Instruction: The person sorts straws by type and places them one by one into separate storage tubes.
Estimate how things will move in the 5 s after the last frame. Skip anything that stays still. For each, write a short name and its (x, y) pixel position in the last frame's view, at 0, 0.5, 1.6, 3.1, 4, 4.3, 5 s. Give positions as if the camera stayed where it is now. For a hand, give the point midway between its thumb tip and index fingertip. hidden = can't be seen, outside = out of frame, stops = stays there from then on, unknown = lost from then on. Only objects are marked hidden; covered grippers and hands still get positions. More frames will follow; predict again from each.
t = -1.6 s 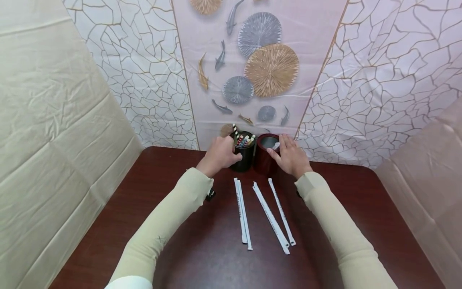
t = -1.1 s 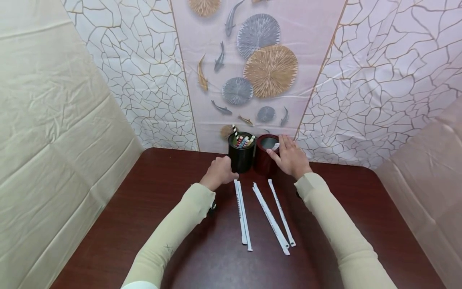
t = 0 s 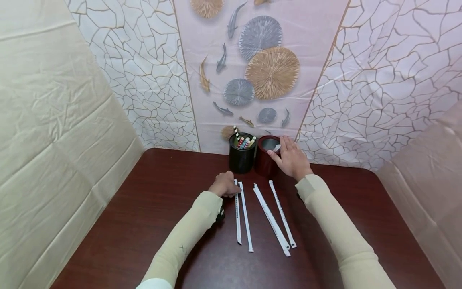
white paper-wrapped straw: (238, 212) (235, 211) (226, 181) (264, 134) (264, 145) stops
left hand: (241, 191) (239, 189) (232, 160) (261, 122) (260, 134) (249, 140) (242, 166)

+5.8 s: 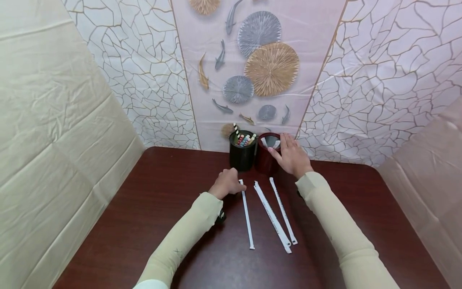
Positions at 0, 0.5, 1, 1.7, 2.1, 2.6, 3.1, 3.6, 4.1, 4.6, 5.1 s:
white paper-wrapped straw: (247, 214) (246, 214) (246, 214) (243, 208) (236, 197) (232, 180) (238, 156) (249, 123) (262, 107) (267, 122) (267, 133)
left hand: (245, 187) (246, 190) (246, 190) (244, 182) (240, 172) (238, 154) (244, 131) (252, 102) (262, 89) (268, 104) (268, 117)

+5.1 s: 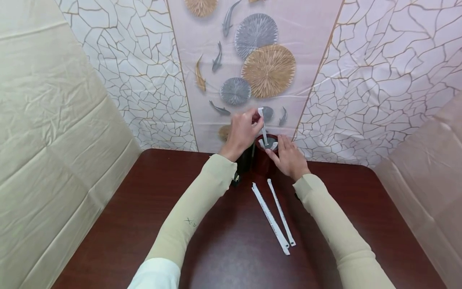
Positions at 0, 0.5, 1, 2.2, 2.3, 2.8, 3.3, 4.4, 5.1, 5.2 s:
white paper-wrapped straw: (270, 221) (270, 221) (270, 221) (270, 221) (270, 221) (270, 221) (269, 220) (249, 211) (240, 190) (239, 186)
left hand: (265, 119) (265, 121) (254, 133) (254, 189) (255, 192) (257, 196) (256, 194) (250, 186) (243, 165) (243, 161)

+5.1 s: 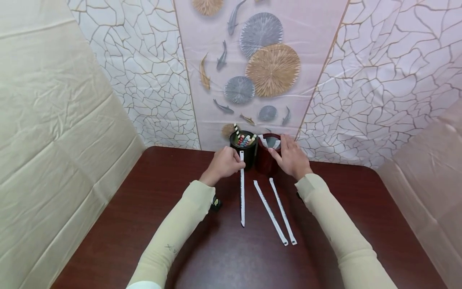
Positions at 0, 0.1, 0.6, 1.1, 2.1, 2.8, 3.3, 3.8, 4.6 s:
white paper-wrapped straw: (243, 188) (242, 184) (243, 155) (250, 116) (269, 117) (268, 143) hidden hidden hidden
left hand: (246, 163) (246, 160) (247, 134) (253, 96) (267, 100) (270, 120) (263, 119) (259, 138) (260, 172)

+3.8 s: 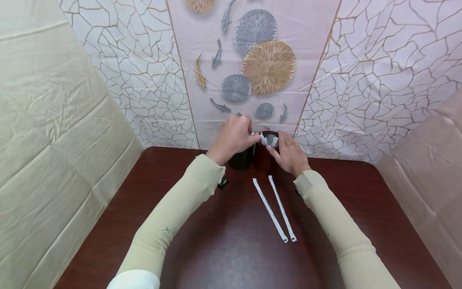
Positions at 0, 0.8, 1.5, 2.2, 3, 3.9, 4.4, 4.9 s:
white paper-wrapped straw: (270, 210) (270, 210) (270, 210) (265, 211) (257, 202) (242, 173) (240, 137) (247, 103)
left hand: (256, 136) (258, 170) (262, 186) (262, 189) (256, 180) (244, 152) (240, 120) (248, 89)

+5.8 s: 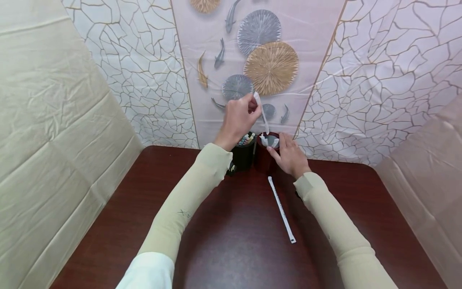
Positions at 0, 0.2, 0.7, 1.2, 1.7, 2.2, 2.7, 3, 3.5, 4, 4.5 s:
white paper-wrapped straw: (265, 120) (265, 128) (261, 137) stops
white paper-wrapped straw: (282, 210) (282, 210) (282, 210) (282, 210) (282, 210) (282, 210) (282, 210) (282, 210) (281, 210) (278, 210) (269, 210)
left hand: (263, 106) (264, 114) (263, 119) (257, 128) (257, 156) (266, 180) (271, 191) (276, 193) (281, 192) (279, 192) (271, 192)

